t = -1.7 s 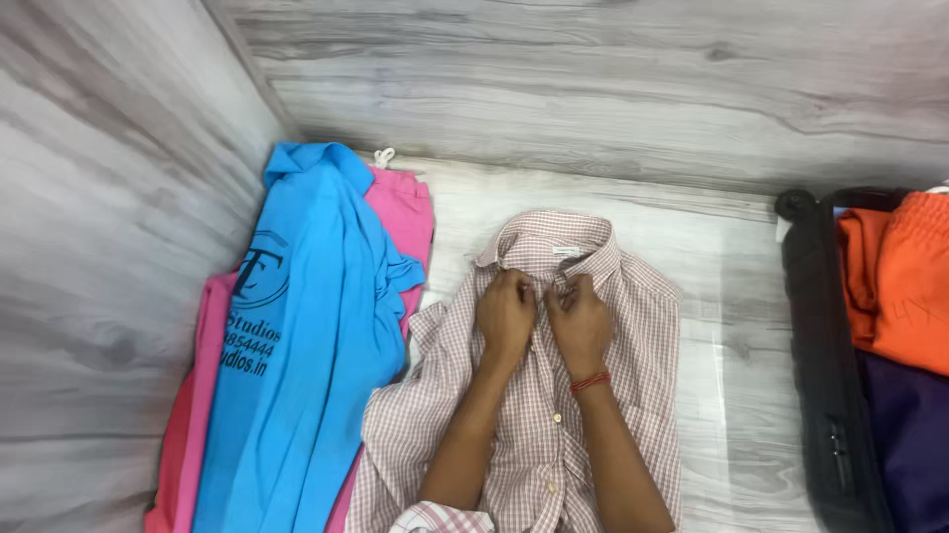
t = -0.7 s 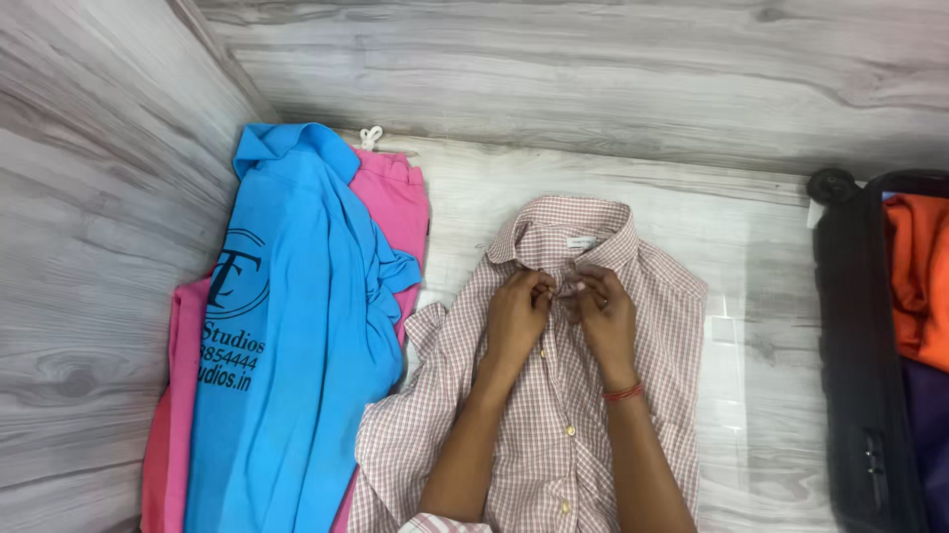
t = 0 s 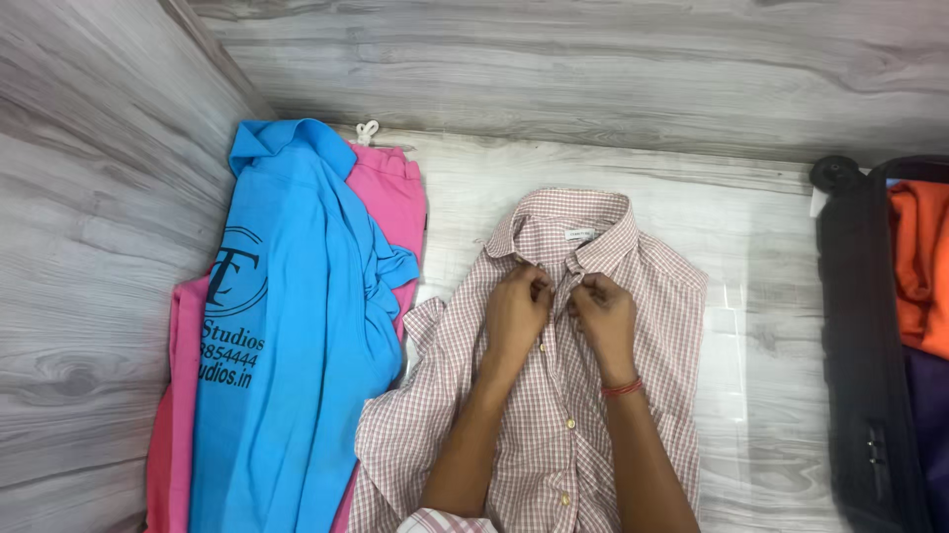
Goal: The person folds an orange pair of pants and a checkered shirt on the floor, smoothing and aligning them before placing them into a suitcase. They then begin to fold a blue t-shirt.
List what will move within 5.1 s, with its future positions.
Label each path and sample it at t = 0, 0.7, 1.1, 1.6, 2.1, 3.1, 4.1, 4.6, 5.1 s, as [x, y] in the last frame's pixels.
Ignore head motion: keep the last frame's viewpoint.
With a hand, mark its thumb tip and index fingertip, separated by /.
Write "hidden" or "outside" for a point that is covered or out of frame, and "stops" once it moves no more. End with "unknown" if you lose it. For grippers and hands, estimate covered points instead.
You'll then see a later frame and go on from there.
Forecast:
left hand: [550, 288]/[547, 281] [554, 287]/[552, 283] [551, 286]/[549, 281] [557, 284]/[550, 282] [539, 288]/[536, 271] [553, 286]/[549, 269] [550, 287]/[540, 277] [549, 288]/[540, 277] [536, 280]/[547, 255]
right hand: [578, 288]/[574, 290] [572, 291]/[562, 281] [567, 289]/[562, 277] [565, 292]/[567, 264] [563, 296]/[563, 270] [570, 290]/[575, 279] [565, 297]/[565, 274] [563, 298]/[562, 271] [577, 289]/[570, 265]

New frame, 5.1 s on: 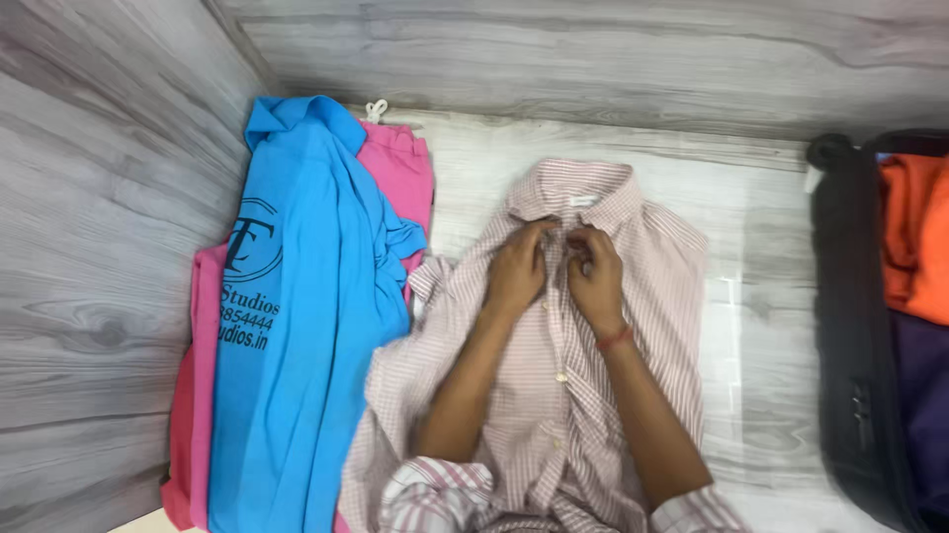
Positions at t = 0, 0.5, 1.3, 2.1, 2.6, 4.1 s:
pink and white checkered shirt: [552, 341] [549, 370] stops
left hand: [537, 248]/[548, 223] [532, 302]/[534, 288] [548, 321]/[541, 316] [560, 316]/[556, 311] [557, 312]/[553, 310] [549, 314]/[548, 308]
right hand: [576, 255]/[570, 231] [563, 315]/[577, 296] [579, 315]/[581, 309] [572, 317]/[575, 311] [570, 316]/[569, 307] [565, 319]/[564, 308]

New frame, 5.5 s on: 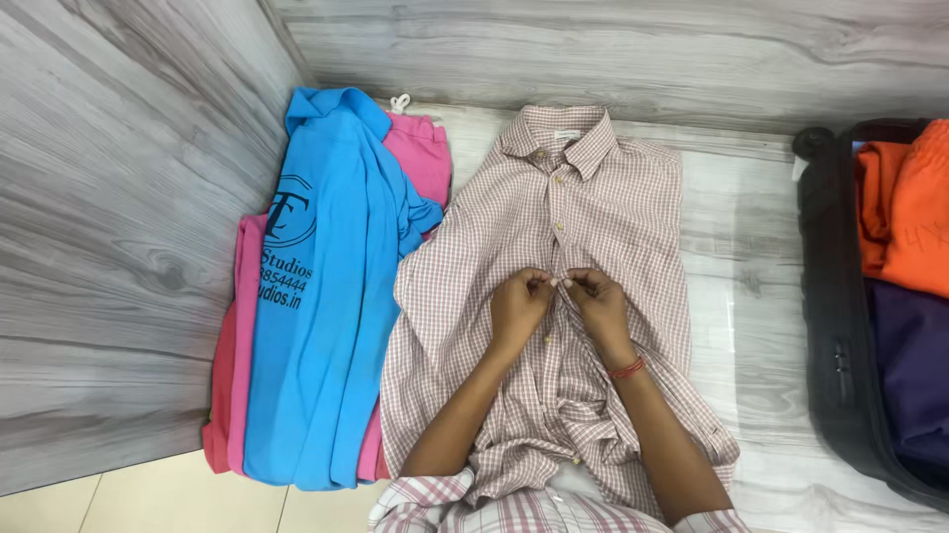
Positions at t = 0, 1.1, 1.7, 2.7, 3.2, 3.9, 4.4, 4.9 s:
pink and white checkered shirt: [552, 296] [551, 294] [550, 292] [548, 294] [548, 293] [551, 288] [547, 269] [551, 277]
left hand: [553, 283]/[548, 283] [552, 282]/[548, 286] [550, 280]/[547, 284] [557, 287]/[549, 287] [546, 287]/[544, 284] [537, 277]/[542, 253] [526, 268]/[533, 244] [548, 289]/[545, 282]
right hand: [567, 283]/[566, 276] [563, 288]/[562, 274] [563, 286]/[565, 271] [559, 290]/[562, 266] [562, 286]/[558, 273] [574, 306]/[577, 277] [592, 269]/[598, 240] [597, 273]/[605, 262]

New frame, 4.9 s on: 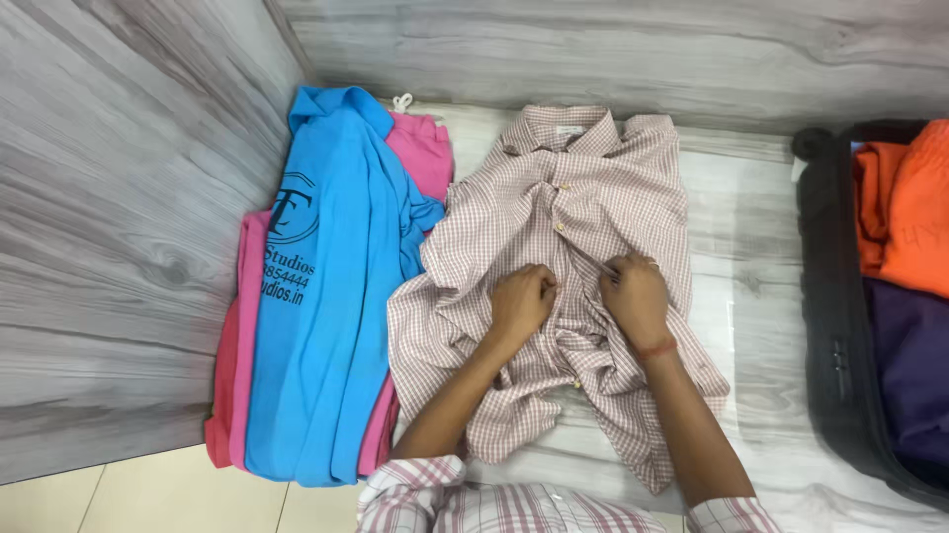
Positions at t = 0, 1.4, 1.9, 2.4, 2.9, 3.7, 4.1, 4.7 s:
left hand: [552, 288]/[548, 281] [553, 287]/[550, 286] [554, 285]/[551, 286] [551, 290]/[551, 290] [552, 297]/[557, 279] [556, 305]/[544, 258] stops
right hand: [600, 272]/[608, 261] [567, 288]/[570, 277] [569, 288]/[573, 281] [561, 296]/[564, 283] [570, 294]/[573, 286] [532, 308]/[532, 274] [528, 309]/[523, 281] [522, 303]/[529, 283]

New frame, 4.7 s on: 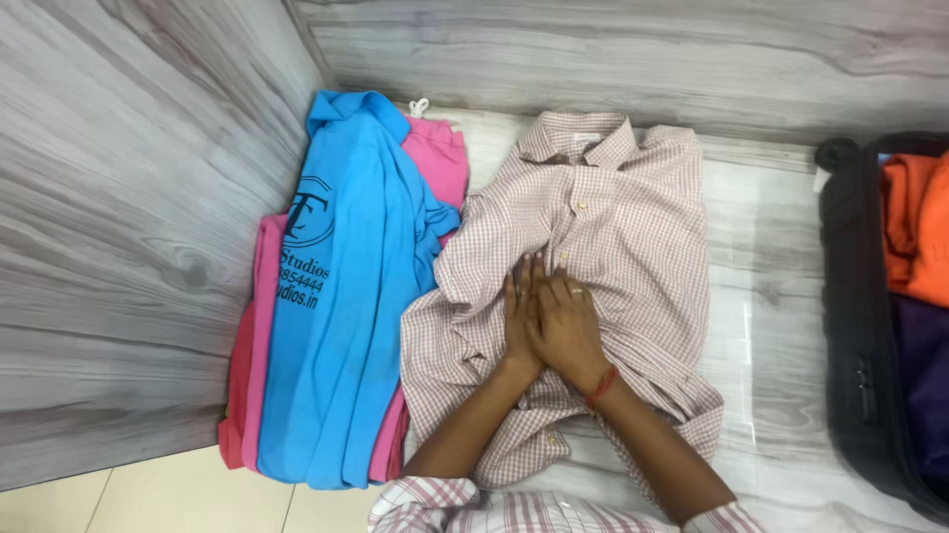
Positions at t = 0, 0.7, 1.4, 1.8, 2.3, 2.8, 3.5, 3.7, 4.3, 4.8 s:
pink and white checkered shirt: [565, 289] [562, 284] [563, 273] [566, 256] [582, 263] [572, 267] [572, 266] [573, 264] [570, 272] [571, 276]
left hand: [567, 306]/[554, 264] [561, 299]/[555, 260] [541, 285]/[541, 241] [562, 341]/[559, 295] [491, 355]/[517, 351] [589, 442]/[620, 437] [552, 366]/[559, 344] [545, 349]/[552, 324] [503, 352]/[518, 344] [494, 390]/[488, 357]
right hand: [532, 308]/[539, 287] [528, 319]/[524, 293] [596, 286]/[595, 251] [619, 291]/[641, 252] [667, 421]/[644, 355] [585, 287]/[593, 248] [592, 286]/[598, 255] [613, 291]/[623, 266] [665, 365]/[657, 338] [626, 371]/[665, 318]

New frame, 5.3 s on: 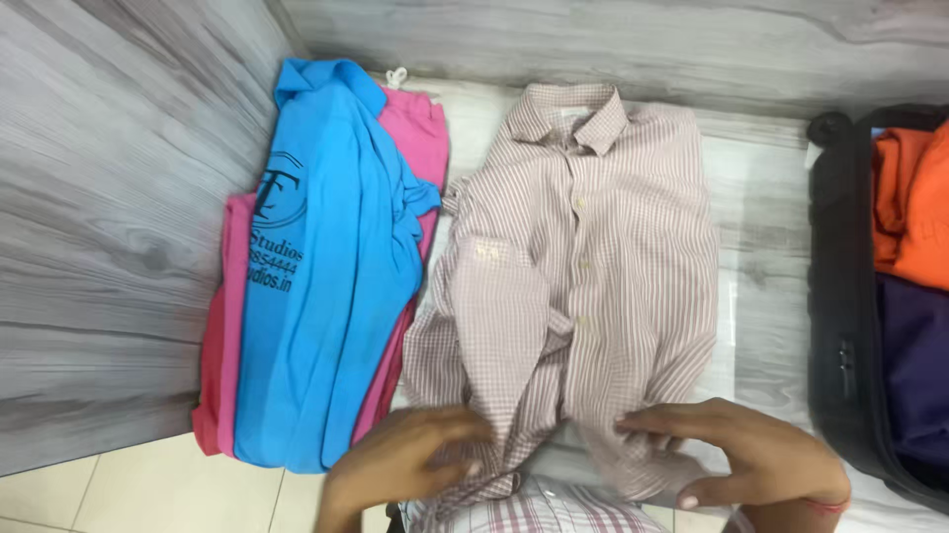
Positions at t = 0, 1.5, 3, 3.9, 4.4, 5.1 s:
pink and white checkered shirt: [572, 284] [567, 266] [564, 245] stops
left hand: [467, 455]/[480, 420] [526, 305]/[527, 276] [556, 307]/[554, 297] [555, 302]/[552, 293] stops
right hand: [679, 463]/[636, 394] [561, 312]/[567, 271] [571, 293]/[580, 295] [582, 292]/[585, 295] [562, 300]/[562, 296] [560, 304]/[559, 294]

